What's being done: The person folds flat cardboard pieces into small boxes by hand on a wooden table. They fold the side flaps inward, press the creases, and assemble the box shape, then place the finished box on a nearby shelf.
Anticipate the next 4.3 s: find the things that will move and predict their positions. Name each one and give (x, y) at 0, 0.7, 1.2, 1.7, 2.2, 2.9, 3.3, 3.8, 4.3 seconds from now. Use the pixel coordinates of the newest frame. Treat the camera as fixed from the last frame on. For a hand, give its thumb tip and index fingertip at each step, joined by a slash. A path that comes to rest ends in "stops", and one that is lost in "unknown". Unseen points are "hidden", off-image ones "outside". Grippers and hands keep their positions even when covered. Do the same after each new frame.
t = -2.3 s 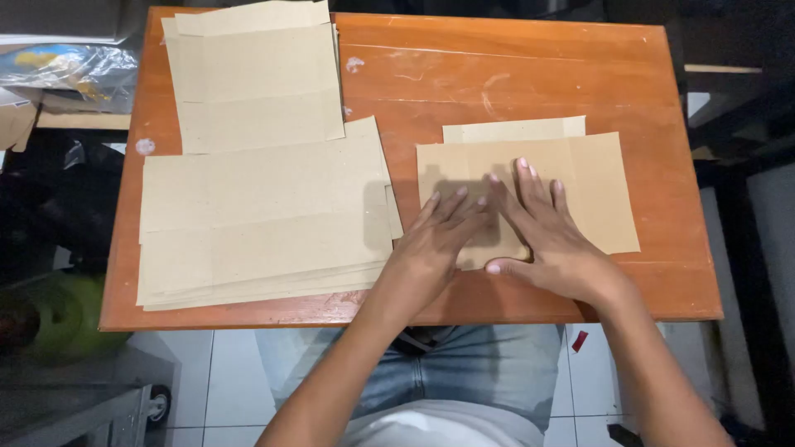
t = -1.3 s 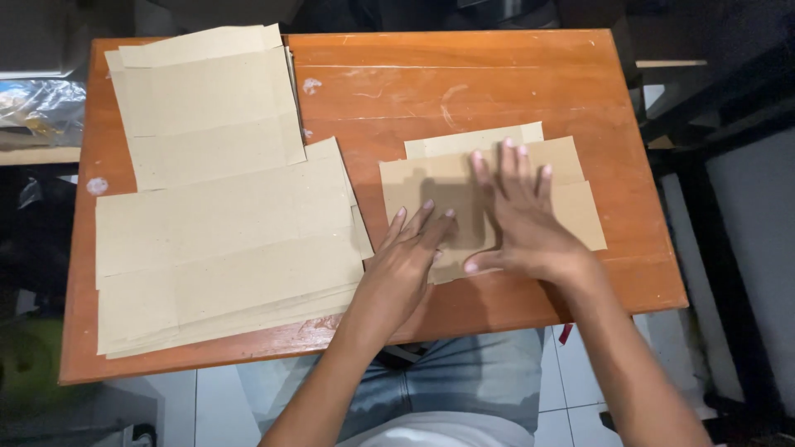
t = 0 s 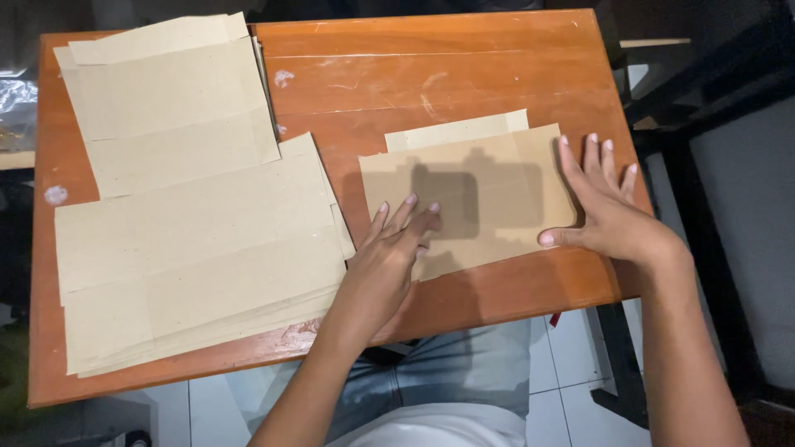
flat brown cardboard box blank: (470, 199) (470, 201) (481, 199) (480, 205) (495, 234) (483, 218) (465, 220) (465, 225) (459, 223)
left hand: (385, 264)/(437, 213) (403, 248)/(437, 213) (424, 251)/(443, 227) (438, 287)/(447, 259) (326, 282)/(340, 251) (448, 259)/(437, 212) (418, 171)/(423, 106) (412, 145)/(401, 105) (412, 144)/(393, 109)
right hand: (538, 240)/(561, 139) (523, 252)/(538, 150) (420, 274)/(409, 165) (470, 190)/(473, 140) (546, 331)/(535, 331) (473, 116)/(479, 51) (444, 110)/(442, 79) (438, 108)/(445, 108) (412, 102)/(419, 64)

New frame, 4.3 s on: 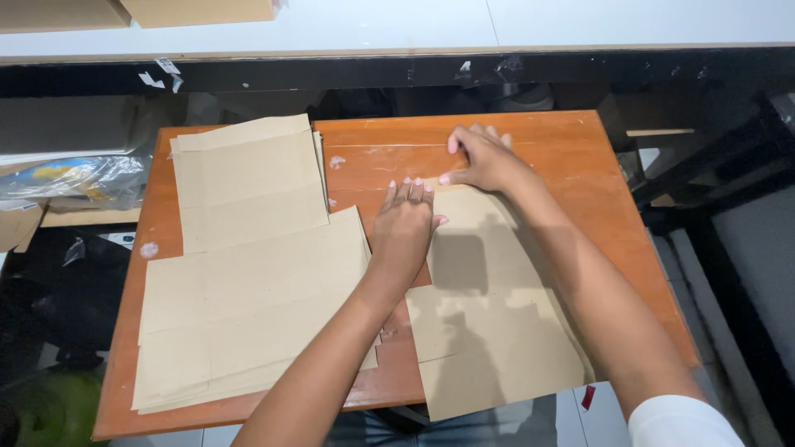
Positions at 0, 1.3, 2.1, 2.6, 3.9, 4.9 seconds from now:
flat brown cardboard box blank: (487, 291) (500, 286) (498, 287) (492, 289) (497, 308) (494, 308)
left hand: (445, 219)/(429, 190) (442, 222)/(429, 191) (443, 222)/(429, 190) (442, 224)/(425, 192) (429, 258)/(427, 195) (453, 256)/(431, 194)
right hand: (446, 184)/(452, 154) (498, 178)/(515, 111) (506, 178)/(522, 114) (429, 192)/(435, 124) (526, 305)/(503, 278) (453, 235)/(475, 225)

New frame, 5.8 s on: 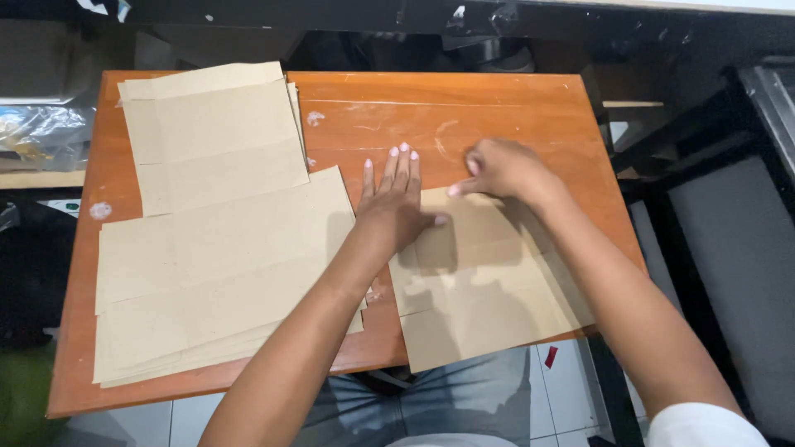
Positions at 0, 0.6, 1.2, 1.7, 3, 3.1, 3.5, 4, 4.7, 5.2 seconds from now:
flat brown cardboard box blank: (487, 268) (482, 265) (490, 270) (501, 272) (502, 270) (501, 268) (496, 269) (496, 269) (492, 233) (496, 246)
left hand: (443, 217)/(415, 156) (443, 216)/(416, 156) (444, 217)/(417, 159) (450, 265)/(441, 196) (495, 355)/(484, 280) (494, 354)/(475, 284) (496, 349)/(480, 278) (489, 378)/(475, 279) (429, 154)/(439, 96) (431, 340)/(446, 307)
right hand: (453, 196)/(476, 184) (448, 196)/(473, 186) (525, 179)/(545, 178) (482, 257)/(470, 180) (485, 264)/(480, 232) (447, 267)/(431, 222) (514, 237)/(530, 193) (458, 254)/(446, 215) (615, 263)/(608, 240) (450, 371)/(478, 300)

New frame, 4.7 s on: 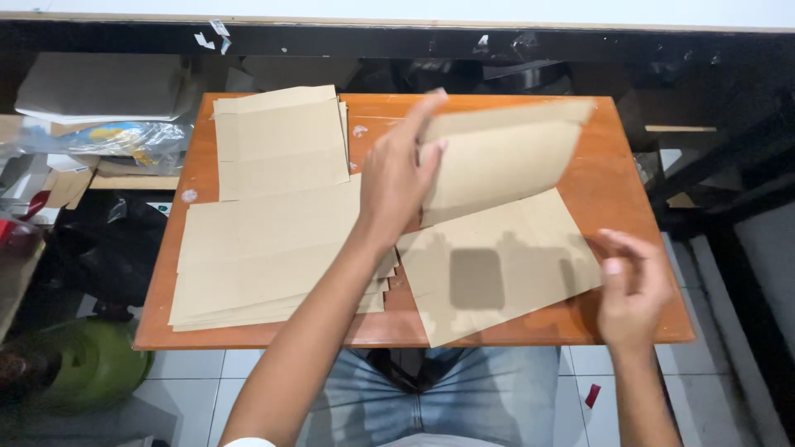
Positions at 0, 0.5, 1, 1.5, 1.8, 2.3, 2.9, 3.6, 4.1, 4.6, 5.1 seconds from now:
flat brown cardboard box blank: (492, 219) (506, 242) (513, 230) (495, 219) (490, 218) (507, 220) (497, 216) (484, 209) stops
left hand: (439, 147)/(446, 98) (435, 315)/(451, 287) (417, 311)/(416, 298) (438, 318)/(430, 273) (458, 309)/(455, 273) (471, 323)/(479, 299) (475, 339)/(475, 321) (437, 262)/(452, 254) (434, 262)/(450, 250) stops
right hand: (615, 257)/(612, 238) (457, 358)/(486, 290) (439, 371)/(434, 274) (451, 329)/(451, 245) (503, 253)/(458, 236) (481, 286)/(471, 254) (456, 272)/(463, 230) (448, 307)/(467, 223) (451, 303)/(471, 233) (455, 306)/(470, 245) (452, 295)/(468, 234)

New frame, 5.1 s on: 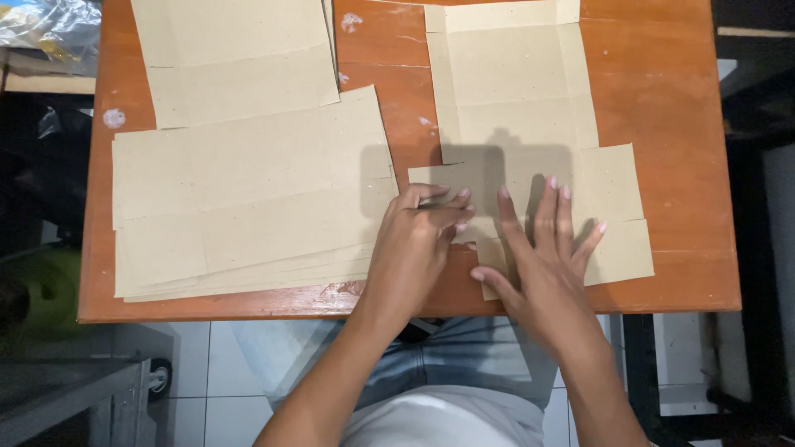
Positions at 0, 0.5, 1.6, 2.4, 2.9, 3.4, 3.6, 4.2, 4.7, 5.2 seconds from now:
flat brown cardboard box blank: (524, 159) (525, 157) (524, 155) (526, 161) (529, 163) (529, 167) (536, 166) (540, 170) (538, 162) (535, 159)
left hand: (456, 225)/(476, 208) (457, 218)/(475, 210) (457, 222)/(476, 210) (460, 223)/(474, 216) (446, 198)/(421, 179) (442, 169)/(409, 168) (471, 172)/(445, 167) (507, 268)/(503, 222) (523, 297)/(514, 254) (513, 296)/(514, 250)
right hand: (473, 267)/(500, 191) (474, 235)/(510, 162) (478, 287)/(531, 205) (477, 311)/(526, 216) (507, 277)/(499, 253) (508, 278)/(500, 252) (508, 278)/(502, 250) (529, 233)/(546, 166) (461, 166)/(491, 73) (449, 180)/(495, 72)

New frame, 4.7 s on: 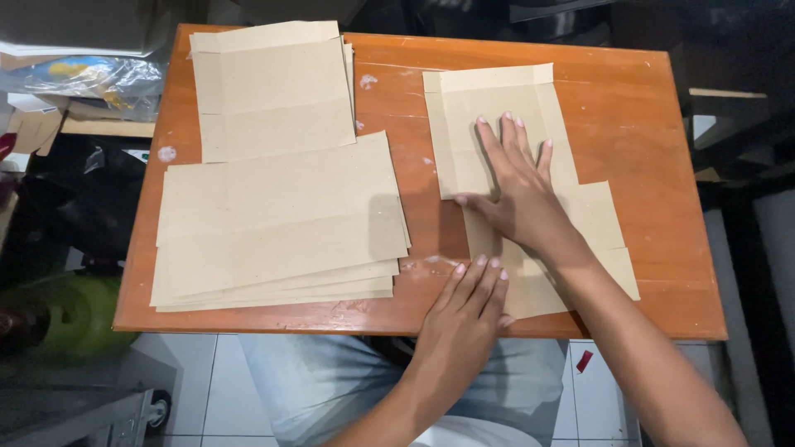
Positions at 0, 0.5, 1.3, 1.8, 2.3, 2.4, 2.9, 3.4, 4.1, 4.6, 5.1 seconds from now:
left hand: (513, 315)/(503, 275) (504, 315)/(504, 272) (519, 346)/(503, 272) (509, 353)/(505, 276) (506, 345)/(506, 275) (503, 346)/(505, 276) (502, 339)/(505, 278) (504, 343)/(505, 276) (464, 216)/(424, 165) (512, 245)/(495, 174) (520, 257)/(497, 206)
right hand: (456, 198)/(480, 121) (446, 209)/(483, 120) (447, 207)/(470, 115) (449, 206)/(484, 115) (453, 242)/(466, 131) (455, 209)/(468, 106) (458, 230)/(461, 113) (468, 253)/(457, 141) (457, 198)/(466, 131) (499, 154)/(479, 124) (457, 166)/(466, 104)

